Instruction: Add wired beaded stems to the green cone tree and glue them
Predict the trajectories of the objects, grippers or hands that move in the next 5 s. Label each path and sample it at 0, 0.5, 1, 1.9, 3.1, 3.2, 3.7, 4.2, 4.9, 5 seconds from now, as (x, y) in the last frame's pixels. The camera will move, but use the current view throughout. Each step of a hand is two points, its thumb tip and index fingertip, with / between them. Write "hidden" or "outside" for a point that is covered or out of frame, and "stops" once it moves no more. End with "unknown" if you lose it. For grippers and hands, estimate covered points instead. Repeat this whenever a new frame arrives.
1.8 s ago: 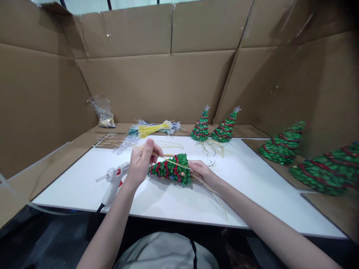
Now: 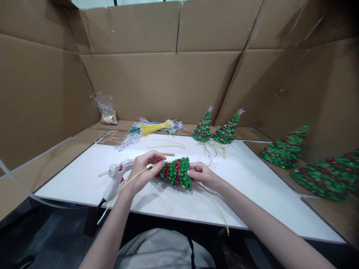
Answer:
yellow wired bead stem: (125, 184) (128, 189) (138, 196) (145, 202) (148, 184) (147, 182) (146, 174) (148, 174) (159, 171) (160, 174)
left hand: (166, 162)/(166, 161) (167, 167)/(167, 168) (169, 172)/(173, 172) (172, 172)/(176, 173) (174, 172)/(176, 172) (172, 172)/(173, 171) (169, 168)/(169, 169) (171, 171)/(171, 170) (174, 170)/(172, 169) (176, 171)/(174, 170)
right hand: (186, 173)/(178, 175) (190, 186)/(203, 179) (188, 179)/(197, 179) (188, 179)/(195, 179) (188, 180)/(193, 178) (189, 179)/(193, 178) (189, 179)/(190, 179) (187, 178)/(186, 177) (187, 178)/(193, 179) (188, 179)/(192, 180)

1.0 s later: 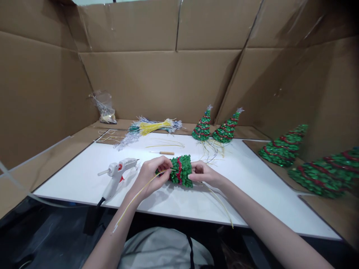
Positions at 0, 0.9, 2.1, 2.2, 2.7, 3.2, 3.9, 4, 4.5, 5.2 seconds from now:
yellow wired bead stem: (137, 194) (145, 200) (148, 182) (146, 181) (145, 172) (147, 173) (158, 170) (160, 172) (165, 172) (219, 190)
right hand: (187, 178)/(196, 178) (187, 178)/(195, 177) (188, 178)/(193, 176) (188, 178)/(192, 176) (188, 178)/(189, 177) (187, 177)/(185, 175) (187, 177)/(192, 178) stops

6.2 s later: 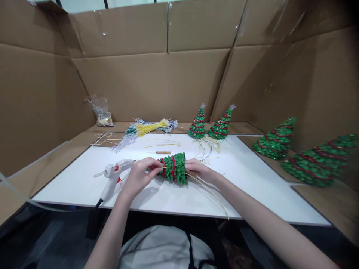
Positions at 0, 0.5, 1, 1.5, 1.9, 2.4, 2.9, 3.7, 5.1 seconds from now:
yellow wired bead stem: (165, 168) (209, 187) (216, 186) (216, 189) stops
left hand: (161, 168)/(162, 170) (164, 167)/(165, 170) (161, 165)/(166, 171) (165, 169)/(166, 167) (162, 169)/(163, 173) (164, 171)/(162, 175) (166, 172)/(163, 176) (162, 170)/(158, 178) (125, 186)/(128, 178)
right hand: (183, 167)/(185, 175) (181, 172)/(174, 172) (180, 171)/(176, 173) (179, 170)/(171, 170) (179, 171)/(173, 172) (180, 169)/(177, 174) (179, 171)/(186, 175) (179, 171)/(189, 174) (179, 173)/(184, 177)

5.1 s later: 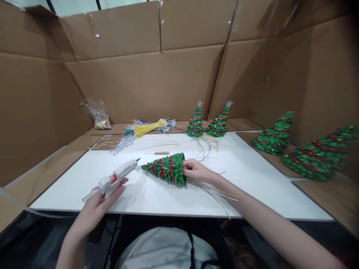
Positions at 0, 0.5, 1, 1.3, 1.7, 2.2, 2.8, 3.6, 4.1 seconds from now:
white hot glue gun: (113, 182) (138, 192) (141, 194) (143, 194) stops
left hand: (122, 190)/(126, 181) (142, 201)/(138, 207) (144, 201)/(139, 208) (144, 202)/(139, 209) (145, 202)/(140, 210) (145, 203)/(139, 211) (145, 203)/(138, 210) stops

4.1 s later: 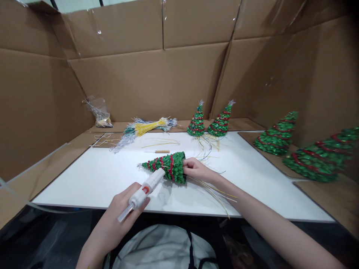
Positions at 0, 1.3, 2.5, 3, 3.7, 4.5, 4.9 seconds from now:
white hot glue gun: (145, 191) (142, 191) (118, 176) (111, 171) stops
left hand: (147, 198)/(141, 206) (145, 200)/(140, 207) (126, 186)/(127, 183) (120, 176)/(118, 177) (101, 179)/(95, 167) (163, 161)/(170, 154) (165, 161)/(172, 154)
right hand: (177, 171)/(179, 176) (179, 170)/(184, 176) (178, 172)/(178, 176) (179, 172)/(181, 176) (180, 172)/(182, 175) (180, 171)/(185, 175) (181, 171)/(187, 174)

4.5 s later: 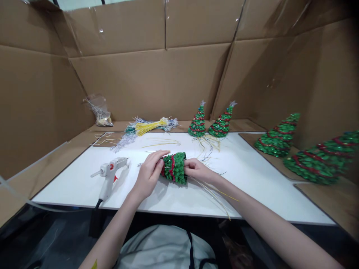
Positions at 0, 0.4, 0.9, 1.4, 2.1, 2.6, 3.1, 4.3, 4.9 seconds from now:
yellow wired bead stem: (217, 191) (217, 192) (214, 193) (212, 194) stops

